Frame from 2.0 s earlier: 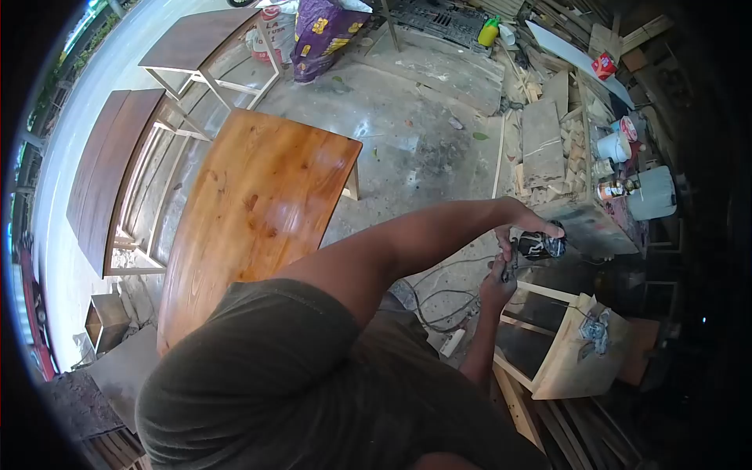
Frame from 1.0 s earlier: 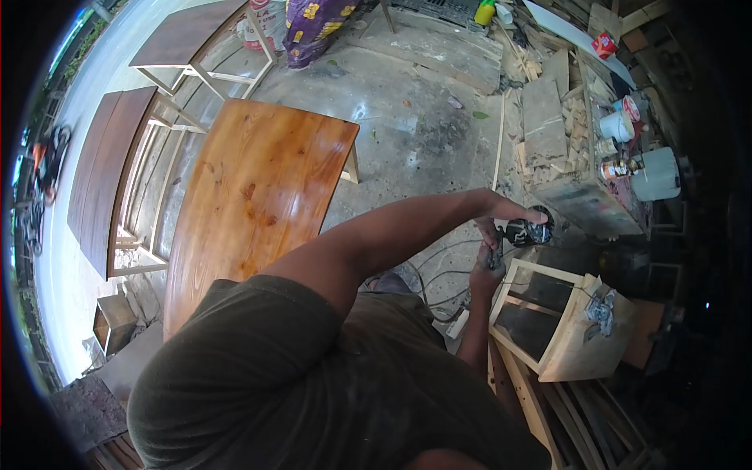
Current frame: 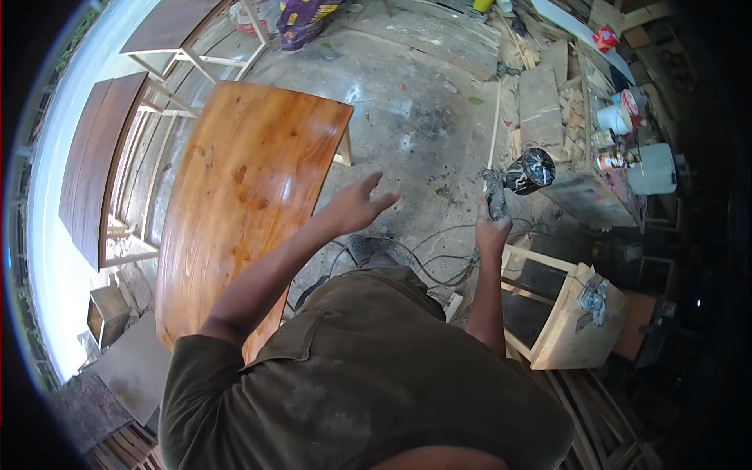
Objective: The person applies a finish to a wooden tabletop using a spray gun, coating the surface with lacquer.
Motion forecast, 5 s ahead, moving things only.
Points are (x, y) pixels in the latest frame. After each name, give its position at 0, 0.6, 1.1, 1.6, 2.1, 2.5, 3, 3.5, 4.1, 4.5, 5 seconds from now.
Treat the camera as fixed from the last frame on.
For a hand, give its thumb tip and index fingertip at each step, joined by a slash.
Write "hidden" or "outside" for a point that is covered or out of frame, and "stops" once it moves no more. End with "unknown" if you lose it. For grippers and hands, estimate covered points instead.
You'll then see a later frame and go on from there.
paint-spattered spray gun with black cup: (511, 182) (343, 82) (259, 170) (293, 113) (214, 299) (205, 378) (232, 240) (198, 325) (183, 345) (206, 206) (259, 75)
stained air hose: (452, 282) (380, 219) (335, 248) (352, 243) (284, 350) (262, 371) (313, 334) (260, 368) (241, 385) (295, 291) (334, 210)
left hand: (397, 194)/(376, 176) (308, 385)/(334, 384) (292, 379)/(321, 372) (306, 399)/(323, 388) (296, 437)/(307, 429) (289, 452)/(299, 445) (284, 446)/(295, 441) (286, 452)/(296, 445) (281, 448)/(292, 440) (270, 421)/(280, 414) (273, 394)/(288, 387)
right hand: (484, 198)/(489, 198) (334, 110)/(345, 115) (268, 192)/(277, 195) (285, 139)/(295, 134) (224, 322)/(236, 316) (221, 391)/(224, 384) (233, 262)/(242, 248) (207, 344)/(216, 335) (194, 361)/(201, 353) (211, 230)/(223, 222) (255, 99)/(269, 95)

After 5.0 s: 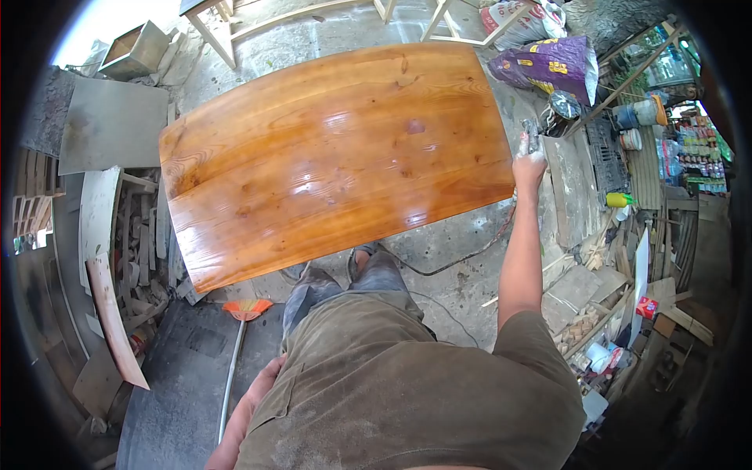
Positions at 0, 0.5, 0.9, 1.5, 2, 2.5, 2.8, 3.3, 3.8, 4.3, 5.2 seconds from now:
paint-spattered spray gun with black cup: (544, 127) (408, 124) (223, 172) (185, 177) (425, 101) (532, 96) (459, 98) (202, 156) (158, 147) (379, 60) (444, 59)
stained air hose: (464, 257) (394, 270) (275, 288) (247, 276) (406, 263) (457, 242) (426, 250) (240, 264) (282, 252) (387, 237) (421, 232)
left hand: (286, 354)/(304, 356) (263, 362)/(282, 362) (226, 379)/(242, 380) (211, 378)/(229, 377) (250, 363)/(271, 368) (287, 363)/(305, 367) (274, 366)/(297, 375) (267, 267)/(269, 255) (287, 301)/(288, 303) (314, 293)/(310, 289) (321, 277)/(318, 283)
right hand: (524, 134)/(525, 140) (386, 142)/(392, 141) (214, 197)/(228, 197) (179, 202)/(194, 201) (402, 118)/(413, 121) (512, 102)/(516, 108) (439, 109)/(442, 113) (193, 181)/(207, 181) (153, 168)/(165, 164) (359, 80)/(372, 80) (433, 69)/(436, 79)

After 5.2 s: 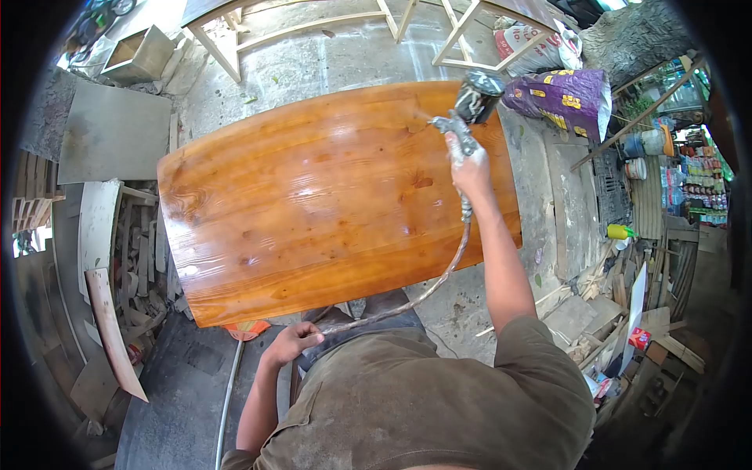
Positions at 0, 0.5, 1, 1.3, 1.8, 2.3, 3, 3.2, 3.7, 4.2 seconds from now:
paint-spattered spray gun with black cup: (462, 120) (533, 112) (421, 101) (259, 129) (132, 192) (273, 154) (140, 237) (153, 218) (415, 226) (179, 250)
stained air hose: (421, 298) (451, 276) (365, 297) (278, 316) (236, 324) (268, 329) (248, 348) (255, 346) (286, 351) (243, 383)
left hand: (322, 338)/(319, 341) (374, 323)/(370, 317) (274, 352)/(276, 350) (216, 374)/(217, 372) (210, 398)/(212, 396) (207, 375)/(211, 374) (202, 403)/(202, 402) (211, 399)/(212, 398) (218, 382)/(222, 375) (189, 403)/(189, 397)
right hand: (450, 134)/(451, 141) (518, 123)/(522, 130) (402, 116)/(405, 116) (246, 151)/(260, 156) (130, 214)/(142, 211) (255, 173)/(275, 174) (140, 261)/(153, 255) (151, 242)/(166, 238) (383, 220)/(402, 210) (175, 273)/(188, 271)

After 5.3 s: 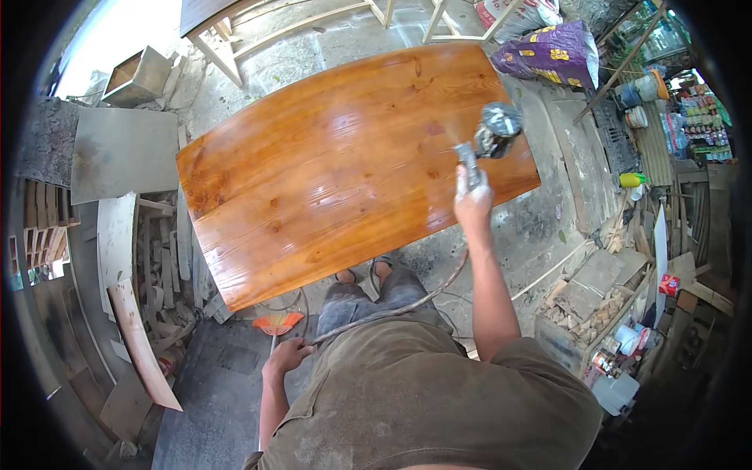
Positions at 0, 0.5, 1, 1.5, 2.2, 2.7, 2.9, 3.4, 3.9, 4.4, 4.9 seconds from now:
paint-spattered spray gun with black cup: (478, 152) (444, 155) (555, 166) (309, 228) (276, 254) (361, 257) (244, 292) (337, 328) (270, 350) (403, 359) (335, 370)
stained air hose: (405, 309) (406, 310) (443, 298) (304, 359) (289, 376) (280, 374) (257, 382) (289, 384) (287, 385) (341, 404) (328, 405)
left hand: (313, 349)/(307, 348) (322, 352)/(307, 351) (337, 338)/(336, 330) (223, 377)/(224, 373) (221, 387)/(223, 383) (208, 373)/(210, 371) (191, 380)/(192, 379) (227, 376)/(228, 372) (230, 381)/(228, 378) (266, 402)/(264, 398) (263, 409)/(261, 405)
right hand: (459, 168)/(465, 175) (436, 178)/(440, 182) (540, 169)/(540, 175) (300, 253)/(312, 250) (270, 281)/(285, 276) (340, 271)/(356, 272) (241, 318)/(255, 313) (316, 345)/(337, 339) (269, 377)/(278, 367) (382, 372)/(393, 362) (330, 394)/(339, 383)

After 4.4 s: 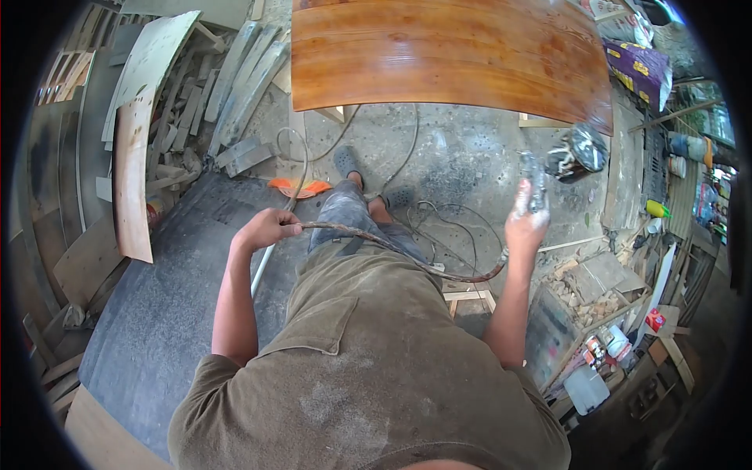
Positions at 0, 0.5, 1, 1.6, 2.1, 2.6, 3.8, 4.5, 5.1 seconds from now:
paint-spattered spray gun with black cup: (551, 169) (470, 162) (557, 191) (359, 125) (404, 109) (461, 118) (624, 160) (610, 123) (608, 127)
stained air hose: (405, 255) (384, 256) (396, 255) (341, 237) (342, 220) (371, 212) (464, 206) (500, 208) (496, 215)
left hand: (298, 230)/(296, 227) (290, 241)/(286, 238) (296, 225)/(293, 222) (261, 243)/(260, 239) (258, 223)/(258, 220) (284, 191)/(282, 190) (350, 173)/(340, 171) (419, 177)/(402, 176) (416, 181)/(396, 183)
right hand: (525, 181)/(526, 182) (452, 196)/(454, 193) (529, 197)/(530, 199) (355, 162)/(365, 154) (383, 146)/(394, 144) (444, 144)/(451, 143) (604, 154)/(602, 164) (602, 131)/(595, 138) (604, 139)/(597, 140)

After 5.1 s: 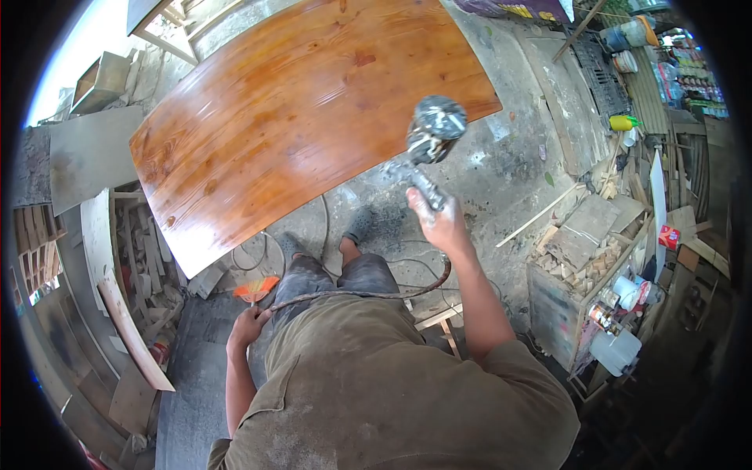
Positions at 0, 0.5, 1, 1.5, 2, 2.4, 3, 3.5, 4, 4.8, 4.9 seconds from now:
paint-spattered spray gun with black cup: (421, 160) (551, 114) (499, 160) (554, 148) (506, 174) (547, 187) (442, 250) (255, 309) (259, 308) (194, 312) (186, 308)
stained air hose: (370, 294) (418, 257) (394, 295) (408, 258) (400, 301) (395, 291) (318, 321) (268, 331) (257, 331) (236, 326) (233, 326)
left hand: (270, 314)/(263, 316) (303, 303)/(295, 301) (280, 303)/(270, 302) (296, 297)/(284, 297) (291, 298)/(278, 297) (282, 305)/(271, 304) (232, 325)/(228, 325) (210, 339)/(207, 340) (207, 342)/(206, 340) stops
right hand: (412, 191)/(413, 189) (531, 119)/(532, 126) (487, 183)/(481, 188) (535, 151)/(535, 148) (491, 198)/(490, 205) (523, 194)/(521, 198) (409, 267)/(419, 265) (254, 339)/(263, 329) (251, 331)/(265, 324) (200, 338)/(206, 328) (197, 335)/(198, 324)

